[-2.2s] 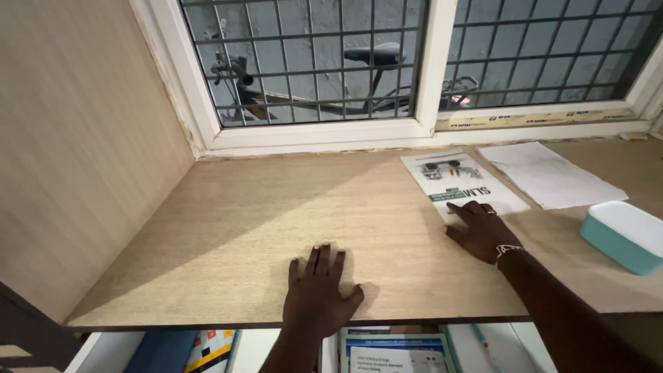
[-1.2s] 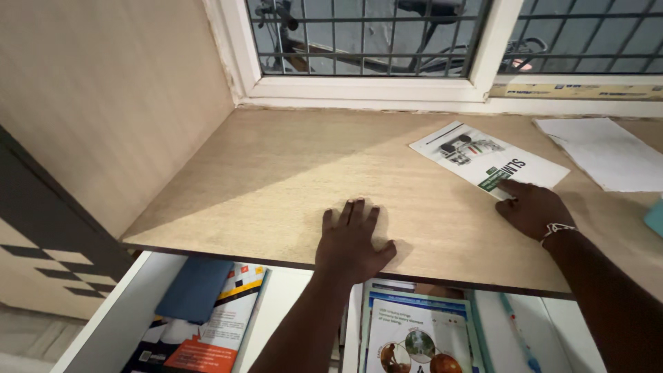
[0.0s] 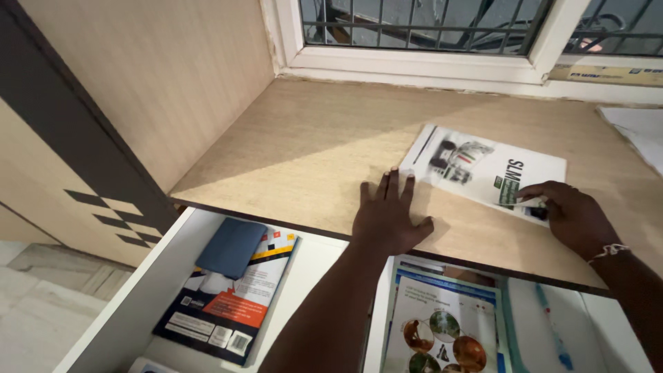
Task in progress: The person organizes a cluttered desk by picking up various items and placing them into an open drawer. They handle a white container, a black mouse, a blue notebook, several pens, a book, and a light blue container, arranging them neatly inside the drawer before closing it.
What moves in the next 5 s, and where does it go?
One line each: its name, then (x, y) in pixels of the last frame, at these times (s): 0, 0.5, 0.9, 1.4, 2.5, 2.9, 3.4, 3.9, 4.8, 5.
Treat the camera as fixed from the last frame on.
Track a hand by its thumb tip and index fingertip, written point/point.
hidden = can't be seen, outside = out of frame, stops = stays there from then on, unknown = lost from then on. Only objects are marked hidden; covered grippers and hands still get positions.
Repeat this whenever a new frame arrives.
white SLM mixer brochure: (485, 171) (464, 165) (463, 169) (467, 167) (460, 182) (453, 207) (461, 224) (493, 252) (486, 253) (487, 266)
white paper sheets: (640, 133) (640, 133) (640, 133) (640, 133) (609, 181) (643, 221) outside (643, 337) (613, 280) (607, 313)
left hand: (430, 222)/(410, 176) (424, 221)/(424, 192) (423, 224)/(424, 197) (425, 222)/(423, 190) (445, 259)/(428, 206) (415, 264)/(435, 244) (405, 257)/(432, 234) (525, 298)/(550, 278) (440, 255)/(414, 235) (444, 251)/(423, 244)
right hand: (552, 207)/(524, 197) (563, 195)/(539, 190) (568, 181)/(601, 162) (599, 169)/(638, 168) (547, 221)/(564, 190) (550, 255)/(572, 218) (581, 301)/(560, 257) (500, 306)/(483, 290) (557, 289)/(578, 277) (565, 310)/(557, 293)

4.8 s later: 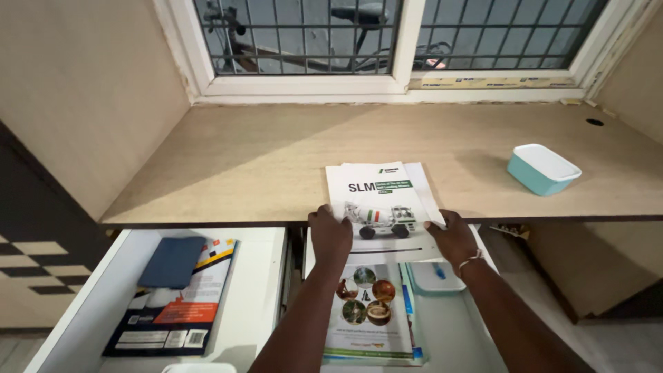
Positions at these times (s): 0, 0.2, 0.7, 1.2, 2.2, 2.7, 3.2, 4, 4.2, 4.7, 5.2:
white SLM mixer brochure: (378, 210) (381, 221) (386, 212) (404, 150) (378, 184) (366, 233) (374, 264) (369, 304) (368, 297) (368, 296) (368, 304)
white paper sheets: (423, 192) (427, 211) (429, 157) (432, 79) hidden hidden hidden hidden hidden hidden hidden
left hand: (347, 219)/(327, 209) (350, 216)/(335, 216) (358, 216)/(341, 196) (355, 166)/(338, 155) (336, 197)/(329, 198) (337, 261)/(316, 226) (362, 278)/(344, 246) (366, 296)/(347, 260) (368, 300)/(346, 267) (369, 302)/(346, 264) (367, 312)/(353, 268)
right hand: (425, 224)/(438, 214) (432, 236)/(430, 229) (418, 247)/(414, 230) (426, 173)/(438, 152) (415, 210)/(424, 203) (401, 261)/(417, 244) (399, 288)/(418, 273) (398, 311)/(404, 292) (397, 306)/(405, 283) (391, 327)/(403, 291) outside/(412, 303)

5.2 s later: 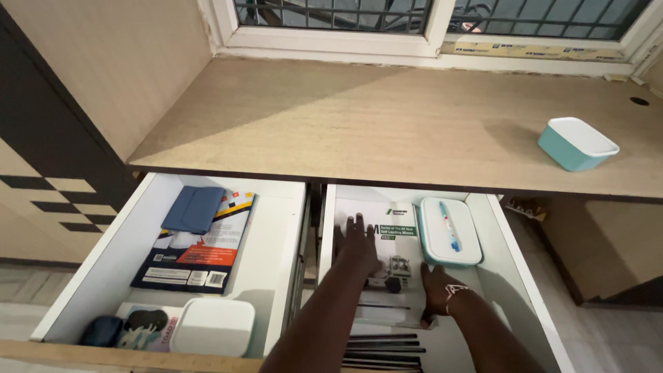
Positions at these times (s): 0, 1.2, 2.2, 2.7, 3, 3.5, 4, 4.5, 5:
small teal container with white lid: (578, 144) (578, 144) (578, 144) (578, 144) (578, 144) (578, 144) (570, 138) (554, 134) (509, 134)
left hand: (380, 268)/(369, 226) (392, 273)/(386, 242) (380, 284)/(373, 238) (391, 215)/(390, 183) (378, 189)/(369, 152) (376, 187)/(375, 148) (365, 191)/(381, 141) stops
right hand: (425, 328)/(426, 263) (413, 280)/(417, 265) (434, 251)/(443, 230) (425, 249)/(441, 218) (422, 243)/(438, 213) (528, 155)/(555, 122) (547, 153)/(571, 125) (549, 146)/(549, 121) (507, 150)/(501, 124)

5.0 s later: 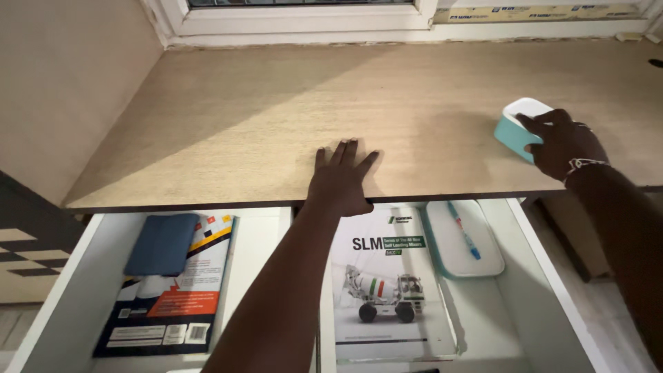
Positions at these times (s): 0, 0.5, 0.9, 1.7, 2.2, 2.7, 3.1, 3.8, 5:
small teal container with white lid: (530, 128) (447, 137) (404, 148) (372, 174) (284, 196) (205, 272) (224, 277) (253, 289) (256, 284)
left hand: (368, 211)/(376, 151) (388, 188)/(361, 141) (366, 171)/(366, 137) (348, 209)/(331, 155) (271, 215)/(251, 201) (181, 270)/(188, 266) (203, 280)/(207, 281) (239, 315)/(229, 285) (271, 314)/(257, 260)
right hand: (529, 149)/(521, 116) (451, 159)/(435, 132) (411, 169)/(387, 142) (385, 197)/(353, 169) (309, 214)/(274, 201) (228, 270)/(201, 277) (250, 217)/(232, 219) (292, 196)/(291, 170) (281, 189)/(282, 163)

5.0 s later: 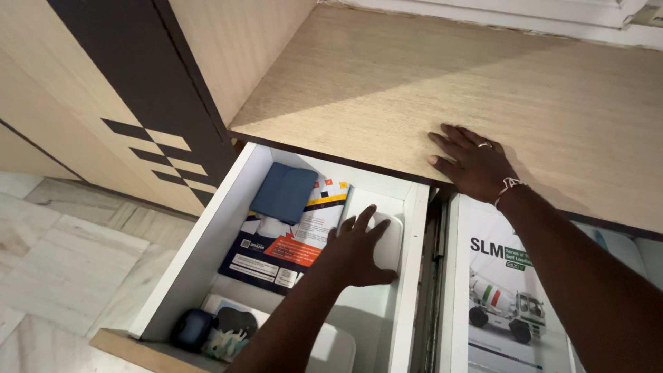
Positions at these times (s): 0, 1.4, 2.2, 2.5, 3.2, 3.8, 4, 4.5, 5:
small teal container with white lid: (377, 247) (370, 243) (370, 243) (370, 243) (377, 243) (379, 208) (379, 213) (378, 213) (374, 207)
dark computer mouse: (193, 328) (225, 296) (229, 280) stops
left hand: (391, 281)/(382, 224) (235, 317)/(227, 282) (230, 279)/(236, 273) (233, 269)/(235, 269) (371, 288)/(372, 216) (379, 243)/(375, 202) (373, 248)/(373, 206) (387, 261)/(379, 195) (382, 237)/(376, 209)
right hand: (431, 161)/(433, 135) (428, 163)/(431, 136) (428, 162)/(432, 137) (428, 162)/(432, 136) (431, 163)/(434, 136) (437, 164)/(434, 142) (457, 155)/(443, 146) (614, 190)/(568, 180) (582, 230)/(547, 210)

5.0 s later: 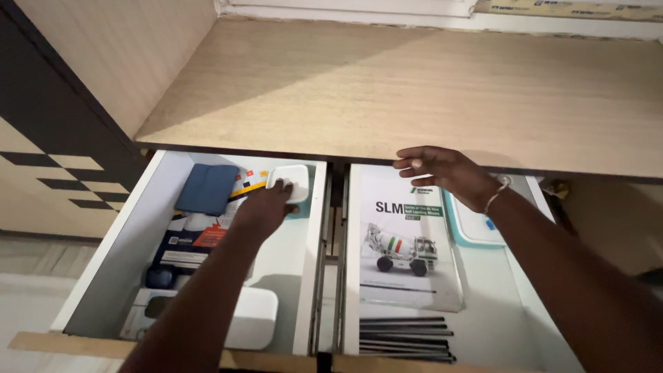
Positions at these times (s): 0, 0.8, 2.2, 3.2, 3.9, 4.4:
small teal container with white lid: (288, 186) (375, 216) (506, 279) (501, 289) (503, 286) hidden
left hand: (296, 209)/(289, 188) (371, 273)/(381, 221) (472, 301)/(493, 285) (464, 292)/(463, 272) (383, 244)/(381, 242) (235, 215)/(222, 200)
right hand: (415, 163)/(399, 156) (418, 193)/(408, 189) (520, 262)/(524, 271) (477, 270)/(499, 247) (448, 246)/(482, 242) (326, 150)/(329, 119)

